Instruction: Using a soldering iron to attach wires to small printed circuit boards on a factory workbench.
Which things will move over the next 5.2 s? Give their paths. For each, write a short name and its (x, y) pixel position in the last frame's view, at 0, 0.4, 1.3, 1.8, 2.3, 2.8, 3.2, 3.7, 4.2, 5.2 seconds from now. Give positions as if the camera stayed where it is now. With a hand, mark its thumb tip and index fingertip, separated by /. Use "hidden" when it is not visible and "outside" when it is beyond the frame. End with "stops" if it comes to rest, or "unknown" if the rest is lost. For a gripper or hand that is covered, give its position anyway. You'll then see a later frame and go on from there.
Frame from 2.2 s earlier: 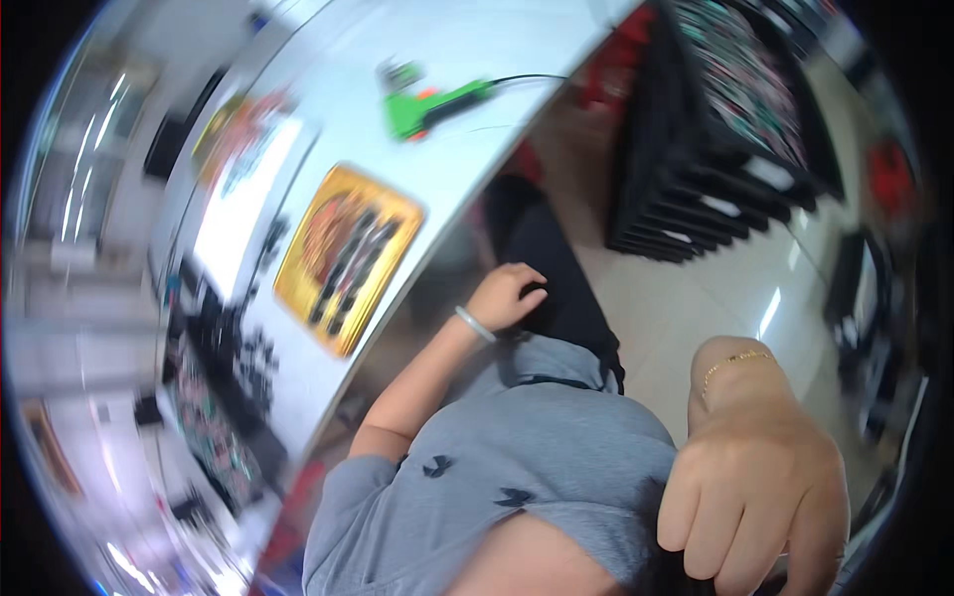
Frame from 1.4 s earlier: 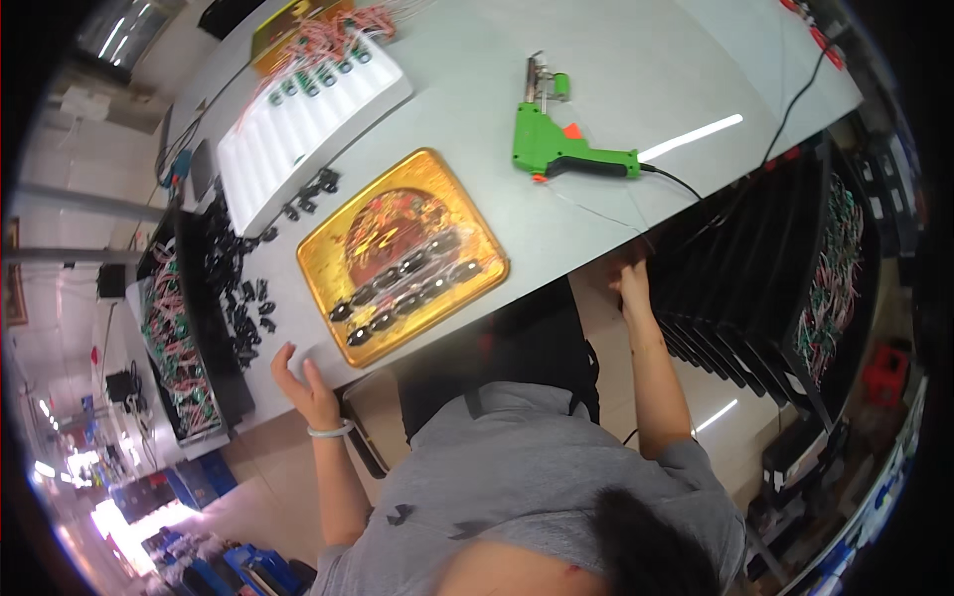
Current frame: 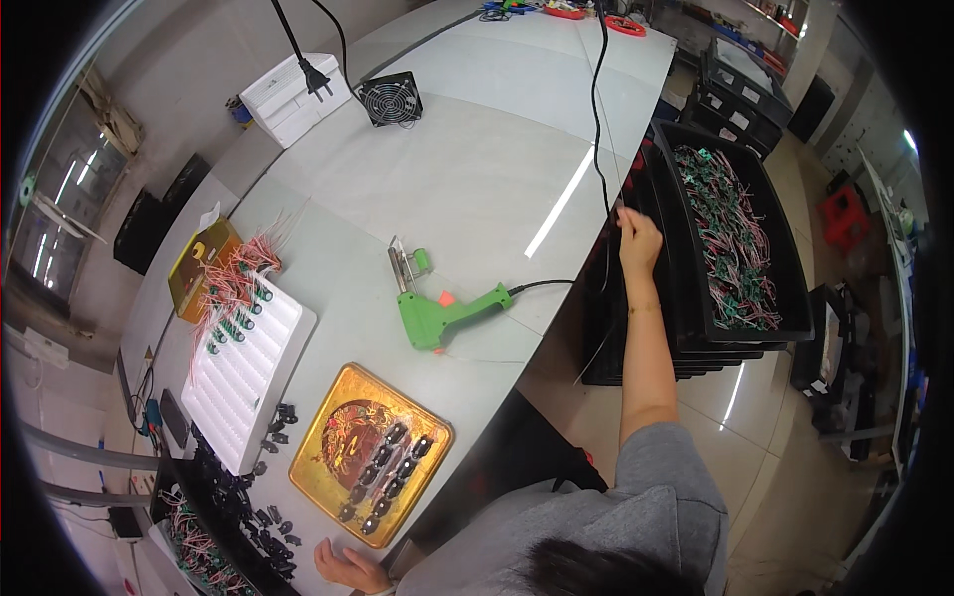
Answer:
green soldering gun: (426, 319) (426, 319) (426, 319) (426, 319) (434, 302) (488, 329) (478, 367) (517, 373) (513, 362) (496, 454)
green circuit board with wires: hidden hidden hidden hidden (210, 350) (210, 350) (210, 350) (210, 350) (203, 344) (298, 556)
thin solder wire: (617, 201) (604, 290) hidden hidden hidden hidden hidden hidden hidden hidden
left hand: (344, 552)/(326, 546) (342, 552)/(323, 546) (333, 540)/(311, 534) (357, 546)/(330, 538) (372, 533)/(344, 523) (385, 529)/(358, 518) (293, 497)/(292, 494) (220, 356)/(223, 353) (204, 330)/(202, 334) (298, 545)/(315, 541)
right hand: (623, 213)/(622, 212) (610, 283)/(609, 281) (510, 419)/(515, 407) (537, 305)/(532, 266) (491, 297)/(444, 265) (503, 355)/(482, 315) (495, 398)/(465, 338) (525, 405)/(514, 354) (525, 407)/(511, 349) (523, 478)/(482, 414)

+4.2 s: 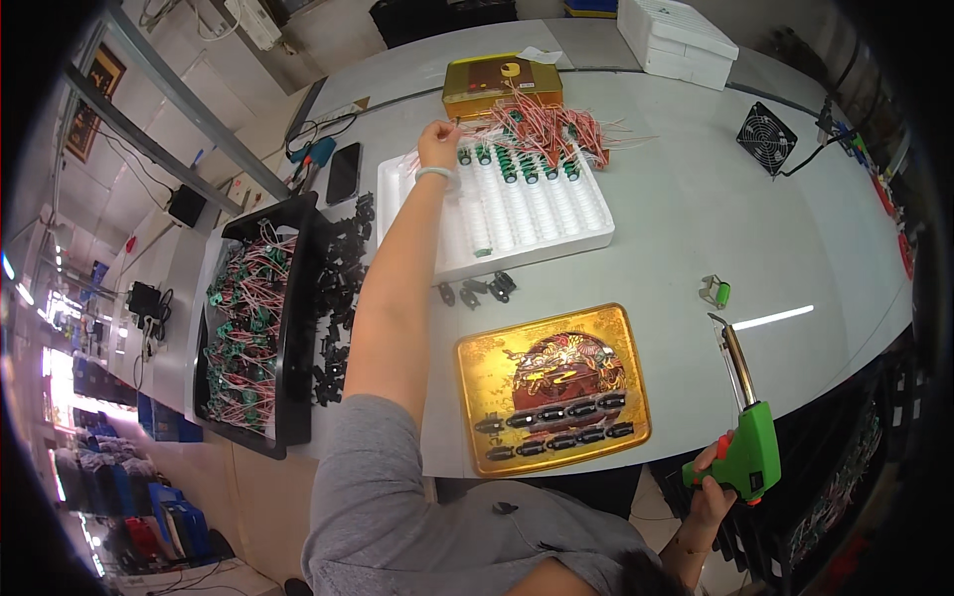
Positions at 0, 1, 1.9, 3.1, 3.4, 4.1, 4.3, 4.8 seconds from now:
green soldering gun: (748, 453) (721, 522) (673, 513) (592, 412) (652, 421) (648, 504) (677, 510) (664, 491)
green circuit board with wires: (452, 143) (475, 484) (561, 517) (589, 500) (612, 505) (529, 541) (459, 509) (469, 366)
left hand: (460, 133)/(455, 134) (460, 456)/(470, 457) (557, 507)/(567, 497) (605, 492)/(600, 470) (622, 500)/(611, 483) (550, 537)/(541, 535) (481, 498)/(468, 496) (490, 351)/(482, 355)
right hand: (705, 481)/(729, 431) (678, 537)/(704, 470) (601, 527)/(631, 483) (568, 461)/(564, 437) (604, 460)/(602, 433) (586, 522)/(615, 477) (615, 514)/(644, 470) (620, 502)/(655, 449)

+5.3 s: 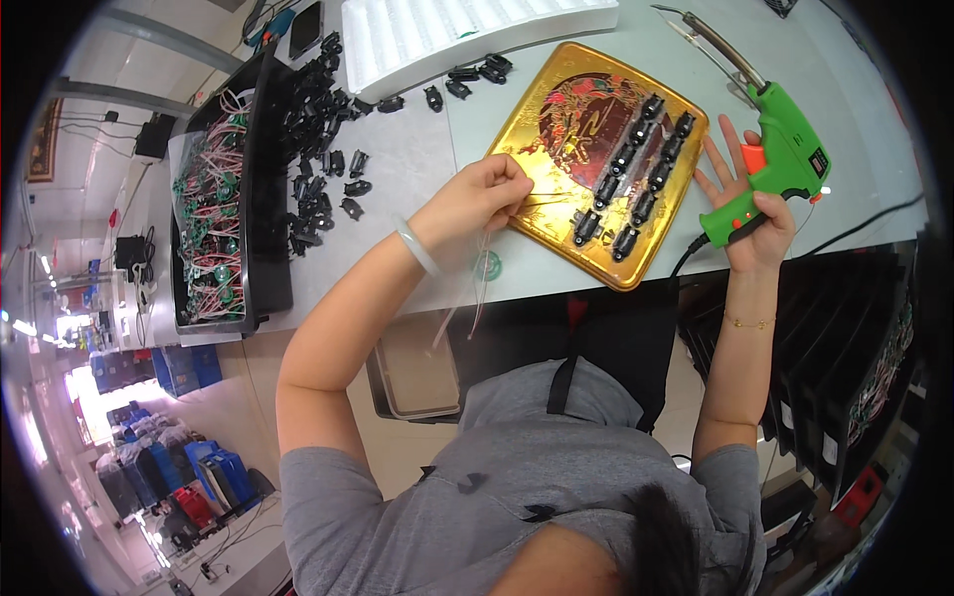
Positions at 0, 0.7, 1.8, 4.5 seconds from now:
green soldering gun: (787, 152) (712, 223) (785, 334) (772, 326)
green circuit board with wires: (504, 203) (483, 147) (581, 216) hidden
left hand: (533, 186)/(528, 194) (493, 112)/(487, 117) (606, 216)/(597, 211) unknown
right hand: (761, 203)/(745, 135) (673, 295)/(672, 239) (751, 371)/(748, 313) (759, 355)/(733, 343)

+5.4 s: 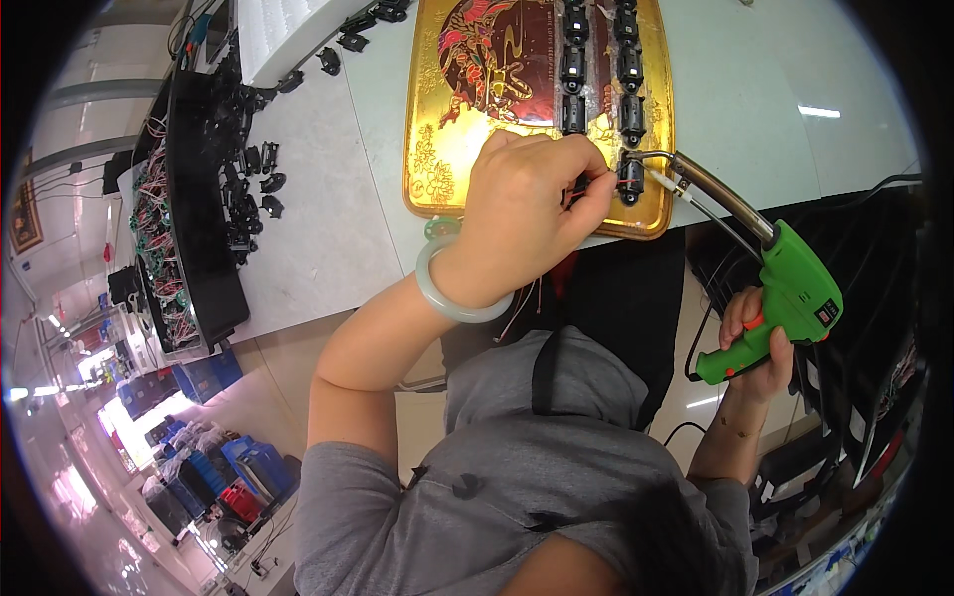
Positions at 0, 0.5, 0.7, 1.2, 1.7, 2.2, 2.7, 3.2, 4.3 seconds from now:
green soldering gun: (796, 288) (792, 294) (800, 298) (812, 284) (810, 261) (784, 244) (773, 258) (753, 279) (786, 300)
gold tin lid: (540, 94) (540, 94) (540, 94) (540, 94) (540, 94) (534, 92) (523, 89) (520, 101) (529, 109)
green circuit board with wires: (574, 191) (574, 191) (574, 191) (577, 191) (577, 190) (571, 183) (547, 184) (512, 202) hidden
left hand: (600, 185)/(590, 181) (600, 183)/(589, 182) (599, 184)/(588, 183) (597, 184)/(588, 181) (597, 184)/(588, 181) (599, 182)/(590, 172) (580, 198)/(572, 178) (549, 221)/(534, 207) unknown
right hand: (783, 326)/(749, 314) (779, 334)/(746, 318) (786, 344)/(753, 312) (803, 332)/(759, 283) (803, 313)/(755, 245) (765, 297)/(723, 209) (743, 300)/(702, 213) (708, 341)/(684, 244) (789, 352)/(739, 319)

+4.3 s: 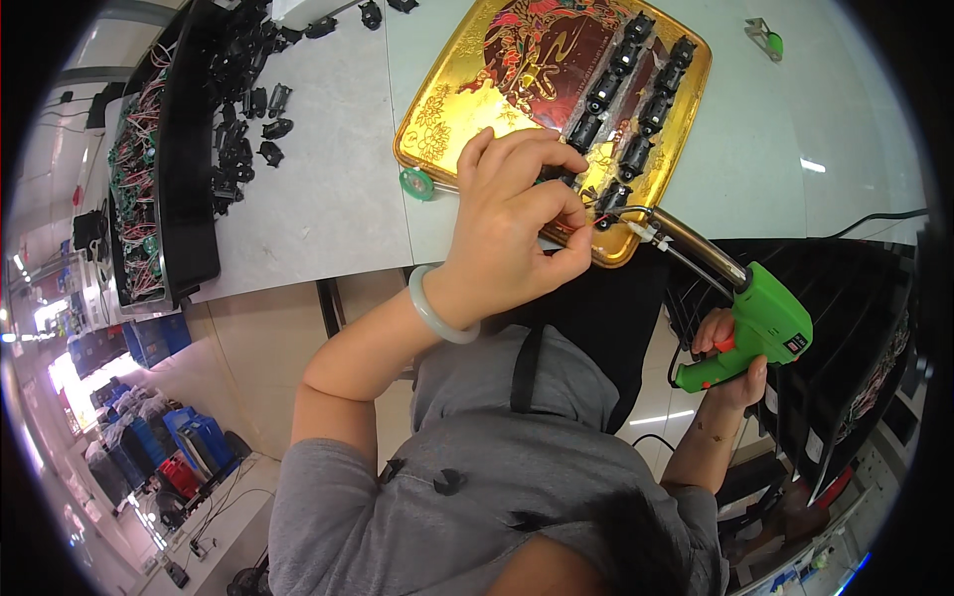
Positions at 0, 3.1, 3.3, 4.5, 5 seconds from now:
green soldering gun: (766, 319) (763, 330) (762, 332) (762, 197) (763, 195)
right hand: (766, 365)/(721, 332) (761, 379)/(714, 351) (759, 380)/(713, 353) (777, 255)/(707, 184) (775, 256)/(711, 181)

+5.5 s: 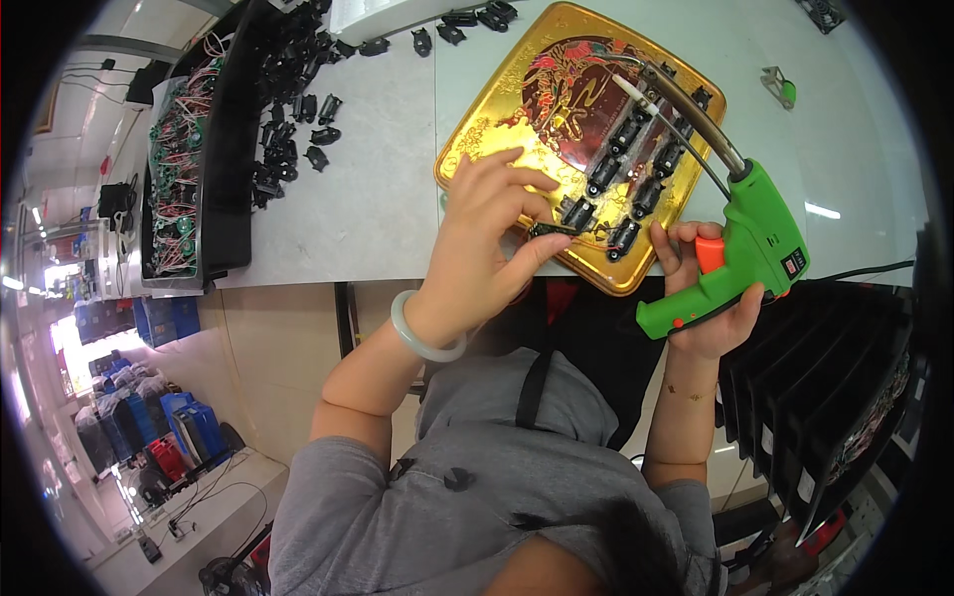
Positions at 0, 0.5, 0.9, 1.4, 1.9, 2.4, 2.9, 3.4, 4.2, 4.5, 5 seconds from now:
green soldering gun: (760, 237) (758, 243) (759, 243) (759, 243) (759, 267) (707, 279) (814, 227) (811, 227) (812, 226) (811, 219) (805, 208)
green circuit board with wires: (549, 231) (450, 230) (76, 204) (172, 168) hidden hidden hidden hidden hidden hidden hidden
small black plastic component: (622, 238) (530, 263) (167, 228) hidden hidden hidden hidden hidden hidden hidden hidden
left hand: (560, 247)/(539, 226) (460, 253)/(454, 227) (64, 223)/(69, 217) (157, 161)/(163, 160) (332, 196)/(335, 165) (440, 134)/(461, 107) outside outside unknown
right hand: (765, 289)/(714, 226) (766, 285)/(720, 222) (768, 281)/(719, 228) (768, 284)/(719, 231) (753, 310)/(709, 245) (702, 337)/(650, 261) (810, 275)/(782, 209) (808, 265)/(777, 211) (807, 262)/(776, 208) (808, 251)/(777, 195) (802, 242)/(777, 188)

